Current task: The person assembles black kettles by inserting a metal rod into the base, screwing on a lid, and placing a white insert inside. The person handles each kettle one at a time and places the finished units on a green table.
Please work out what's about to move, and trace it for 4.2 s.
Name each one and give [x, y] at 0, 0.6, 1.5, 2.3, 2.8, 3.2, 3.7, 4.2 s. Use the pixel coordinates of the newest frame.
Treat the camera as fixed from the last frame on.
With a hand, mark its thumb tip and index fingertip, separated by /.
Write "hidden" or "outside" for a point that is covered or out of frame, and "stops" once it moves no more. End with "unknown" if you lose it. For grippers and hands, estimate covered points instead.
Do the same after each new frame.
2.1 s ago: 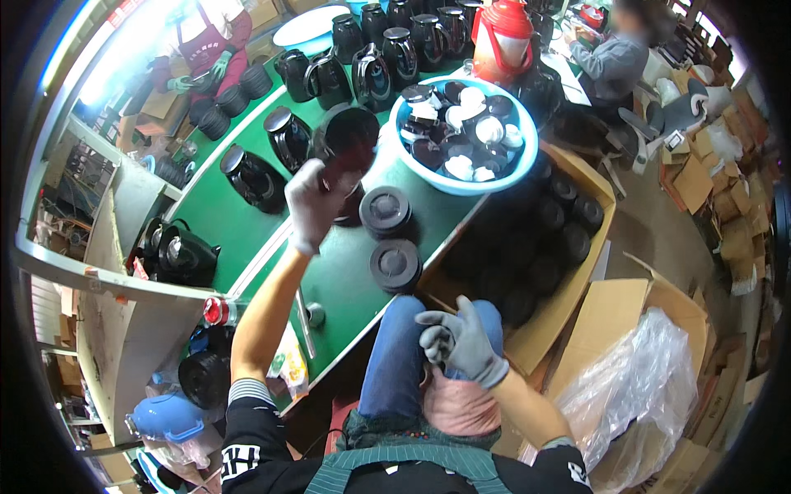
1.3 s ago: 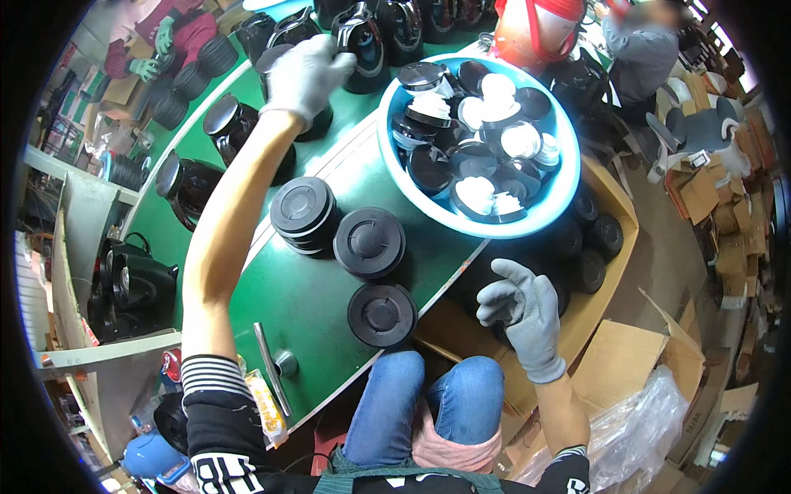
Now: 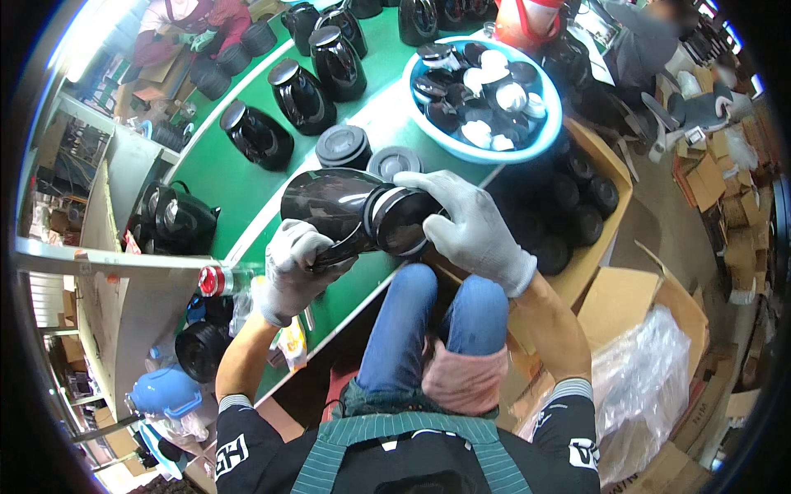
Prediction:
black kettle: [336, 212] [335, 285] [363, 249] outside [380, 38] [398, 36] stops
black kettle: [300, 26] [300, 26] [300, 26] [300, 26] [300, 26] [309, 19] [318, 13] outside
black and white kettle lid: [402, 221] [420, 303] [438, 284] [381, 61] [366, 10] [387, 4] stops
left hand: [346, 258]/[328, 249] [356, 348]/[353, 346] [369, 317]/[370, 318] [363, 22]/[345, 30] [379, 39]/[366, 42] [298, 8]/[291, 10] [335, 14]/[325, 26] outside
right hand: [432, 219]/[405, 180] [405, 342]/[426, 275] [422, 312]/[466, 254] [472, 268]/[432, 278] [459, 284]/[435, 279] [466, 281]/[437, 281] [464, 275]/[447, 258] [466, 135]/[505, 113]

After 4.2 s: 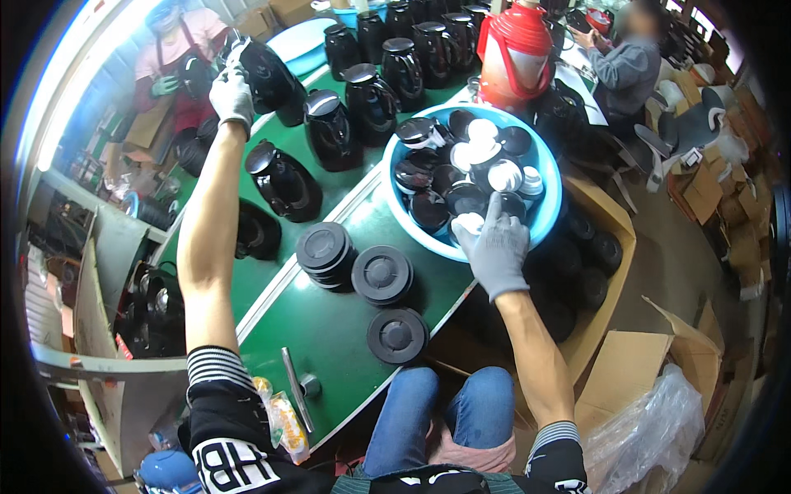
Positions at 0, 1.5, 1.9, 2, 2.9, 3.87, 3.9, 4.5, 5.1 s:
black kettle: [263, 74] [372, 483] [356, 481] [352, 481] outside [351, 457] [355, 456] [227, 323] [233, 249]
black and white kettle lid: [470, 227] [419, 486] [435, 476] [436, 471] outside [439, 484] [440, 483] [269, 334] [205, 231]
left hand: [235, 64]/[244, 68] [395, 492]/[378, 480] outside/[385, 489] outside/[384, 490] outside/[393, 487] [407, 479]/[405, 479] [409, 479]/[406, 479] [255, 340]/[234, 330] [228, 242]/[222, 250]
right hand: [457, 228]/[498, 196] outside/[447, 493] [448, 475]/[448, 480] [448, 476]/[453, 475] [463, 490]/[465, 492] [436, 468]/[445, 442] [441, 467]/[441, 446] [502, 345]/[465, 337] [502, 230]/[494, 233]

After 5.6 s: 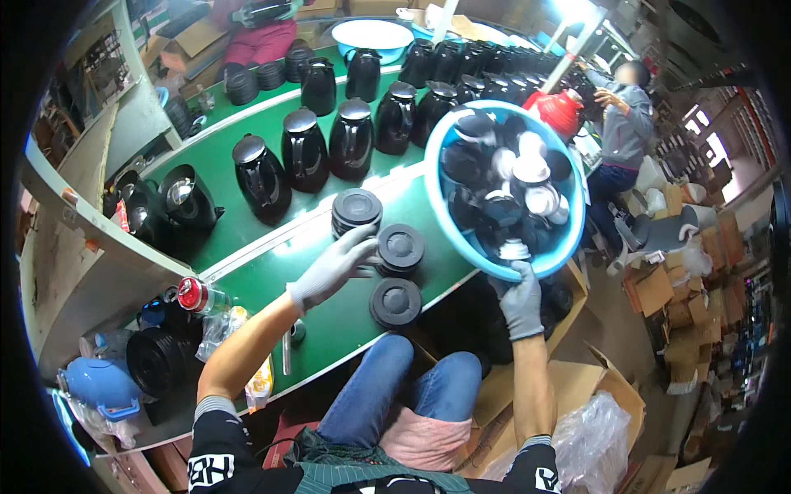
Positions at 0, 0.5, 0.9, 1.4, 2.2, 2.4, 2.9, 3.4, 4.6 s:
blue plastic basin of lids: [504, 189] [373, 157] [287, 71] [245, 70] [386, 51] stops
blue plastic basin: [372, 40] [372, 40] [372, 40] [372, 40] [372, 40] [372, 40] [372, 40] [372, 40] [550, 340]
left hand: [374, 245]/[376, 232] [309, 203]/[315, 214] [244, 103]/[258, 108] [235, 76]/[245, 84] [394, 319]/[404, 311] [390, 355]/[396, 353] [377, 317]/[385, 314] [260, 82]/[258, 108] [434, 411]/[453, 384]
right hand: [513, 267]/[503, 258] [410, 229]/[397, 229] [456, 285]/[429, 273] [487, 326]/[463, 312] [475, 325]/[460, 311] [473, 326]/[457, 312] [471, 326]/[457, 311] [472, 329]/[462, 316] [510, 491]/[520, 479]

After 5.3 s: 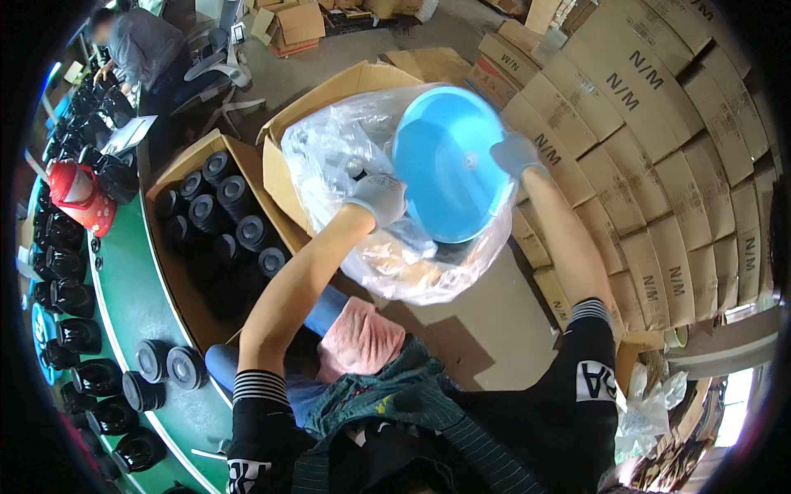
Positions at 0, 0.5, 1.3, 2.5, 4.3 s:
blue plastic basin: [452, 163] [453, 154] [411, 165] [411, 183] [154, 224]
large clear plastic bag: [377, 198] [387, 211] [413, 229] [410, 196] [185, 443]
left hand: [399, 204]/[395, 194] [377, 148]/[367, 101] [333, 175]/[324, 171] [332, 144]/[321, 143] [287, 410]/[281, 401]
right hand: [498, 150]/[501, 149] [472, 192]/[495, 165] [435, 225]/[468, 195] [420, 228]/[418, 229] [243, 203]/[239, 203]

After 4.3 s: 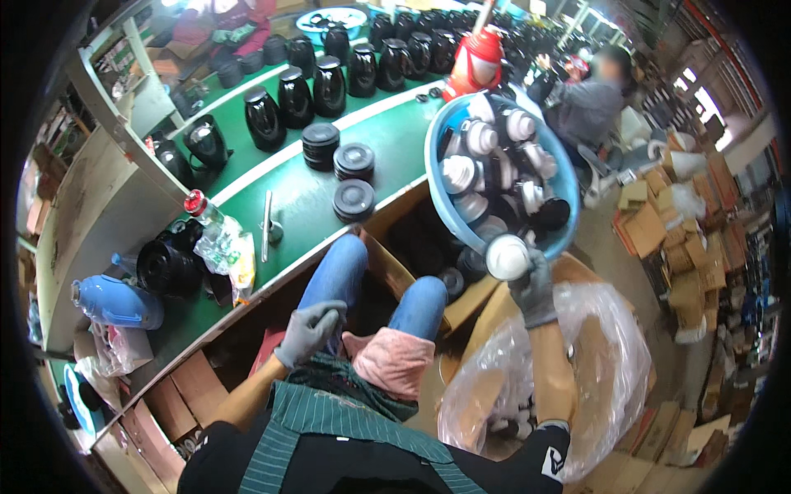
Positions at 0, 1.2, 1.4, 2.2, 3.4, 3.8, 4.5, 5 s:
black kettle body: [206, 142] [206, 142] [206, 137] [225, 108] [300, 290] [295, 299] [305, 296] [314, 280]
blue plastic basin: [501, 177] [429, 124] stops
round black kettle base: [353, 199] [353, 199] [353, 199] [353, 199] [353, 199] [352, 199] [323, 261] [342, 246]
left hand: [332, 313]/[340, 306] [238, 143]/[227, 134] [220, 133]/[213, 129] [212, 130]/[210, 120] [278, 280]/[286, 269] [295, 305]/[296, 291] [285, 285]/[306, 280] [289, 282]/[305, 270]
right hand: [521, 255]/[519, 251] [426, 287]/[412, 281] [443, 300]/[413, 298] [363, 259]/[349, 252] [337, 314]/[345, 287] [337, 216]/[357, 179] [315, 313]/[309, 242] [351, 265]/[369, 231]

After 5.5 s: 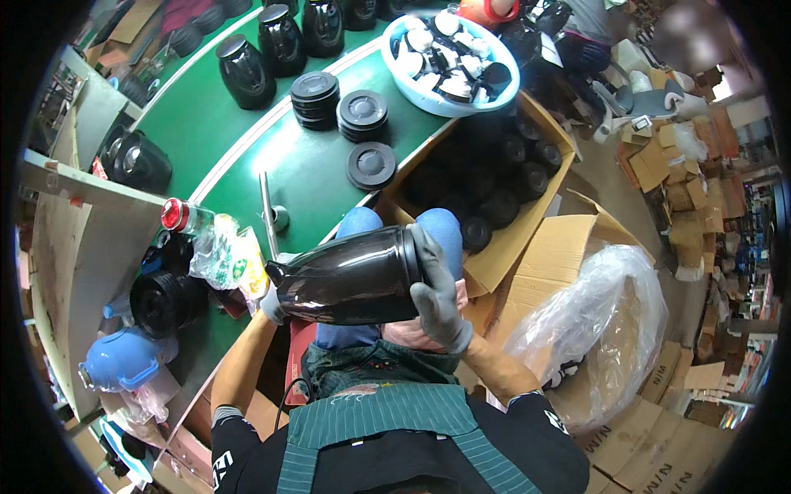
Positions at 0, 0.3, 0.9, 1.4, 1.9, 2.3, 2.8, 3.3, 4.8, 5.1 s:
black kettle body: [346, 275] [341, 281] [345, 308] [380, 300] [362, 320] [378, 293] [376, 316] [370, 301] [360, 365] [379, 326]
round black kettle base: [415, 266] [408, 283] [394, 310] [445, 277] [403, 350] [438, 320] [416, 331] [449, 285] [471, 378] [491, 346]
left hand: [307, 276]/[320, 253] [323, 273]/[334, 247] [354, 323]/[354, 279] [333, 290]/[327, 265] [354, 303]/[360, 276] [347, 287]/[376, 273] [351, 285]/[381, 275] [322, 285]/[329, 262] [308, 344]/[301, 318] [317, 295]/[323, 280]
right hand: [408, 290]/[410, 231] [381, 316]/[404, 243] [371, 348]/[384, 271] [432, 261]/[424, 237] [416, 366]/[413, 294] [447, 354]/[439, 252] [418, 375]/[412, 294] [452, 274]/[431, 254] [463, 388]/[443, 302] [489, 357]/[480, 282]

